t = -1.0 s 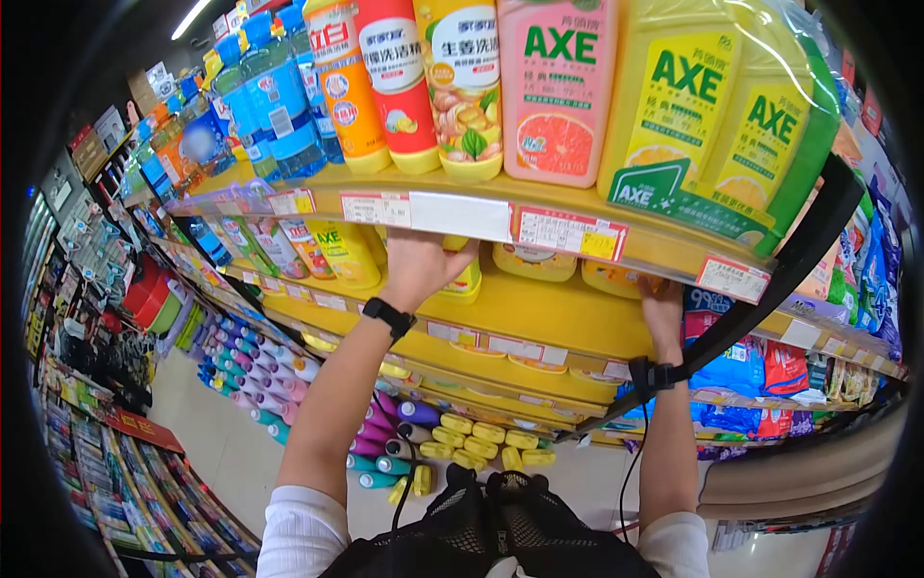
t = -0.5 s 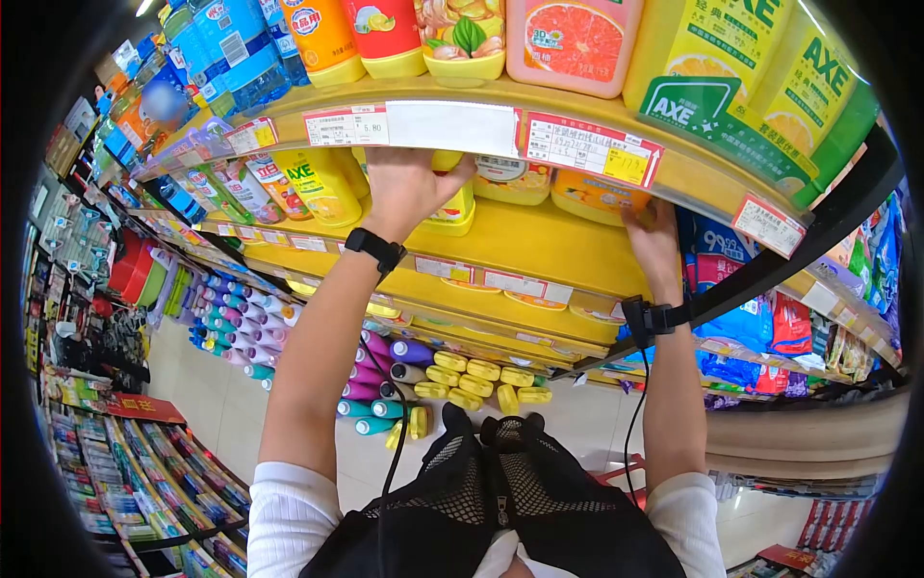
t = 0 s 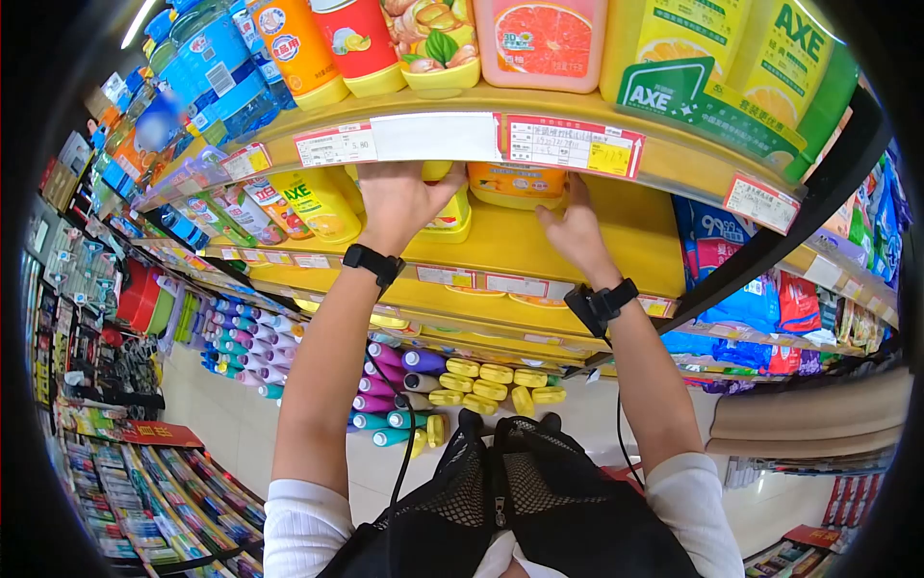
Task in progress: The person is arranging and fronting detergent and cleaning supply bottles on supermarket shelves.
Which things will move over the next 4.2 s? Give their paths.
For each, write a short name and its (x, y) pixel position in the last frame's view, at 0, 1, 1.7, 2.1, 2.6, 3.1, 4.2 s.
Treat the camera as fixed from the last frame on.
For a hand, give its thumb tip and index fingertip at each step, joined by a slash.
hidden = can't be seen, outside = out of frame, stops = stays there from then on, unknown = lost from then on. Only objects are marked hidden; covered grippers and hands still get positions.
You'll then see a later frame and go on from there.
yellow OMO detergent bottle: (442, 207) (612, 218) (626, 206) (621, 199) (630, 199) stops
left hand: (458, 161)/(438, 128) (680, 203)/(675, 166) (688, 184)/(679, 158) (673, 180)/(667, 162) (534, 224)/(517, 243) (508, 225)/(498, 245) (508, 227)/(501, 245)
right hand: (540, 206)/(568, 163) (627, 279)/(659, 231) (627, 240)/(658, 214) (628, 239)/(657, 213) (630, 253)/(638, 249) (633, 250)/(639, 255) (632, 252)/(639, 260)

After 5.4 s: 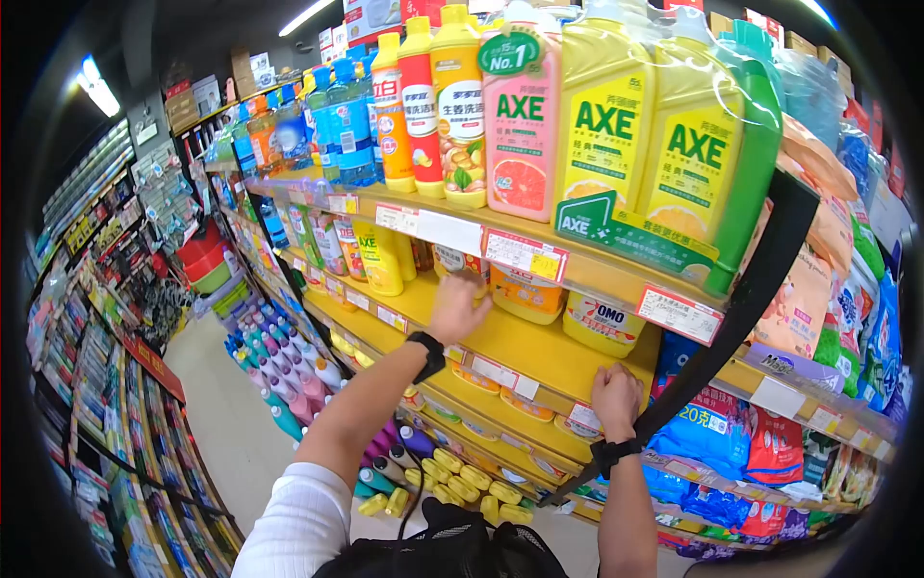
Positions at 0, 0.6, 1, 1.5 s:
left hand: (490, 297)/(481, 287) (482, 253)/(484, 231) (483, 246)/(483, 223) (482, 247)/(482, 219)

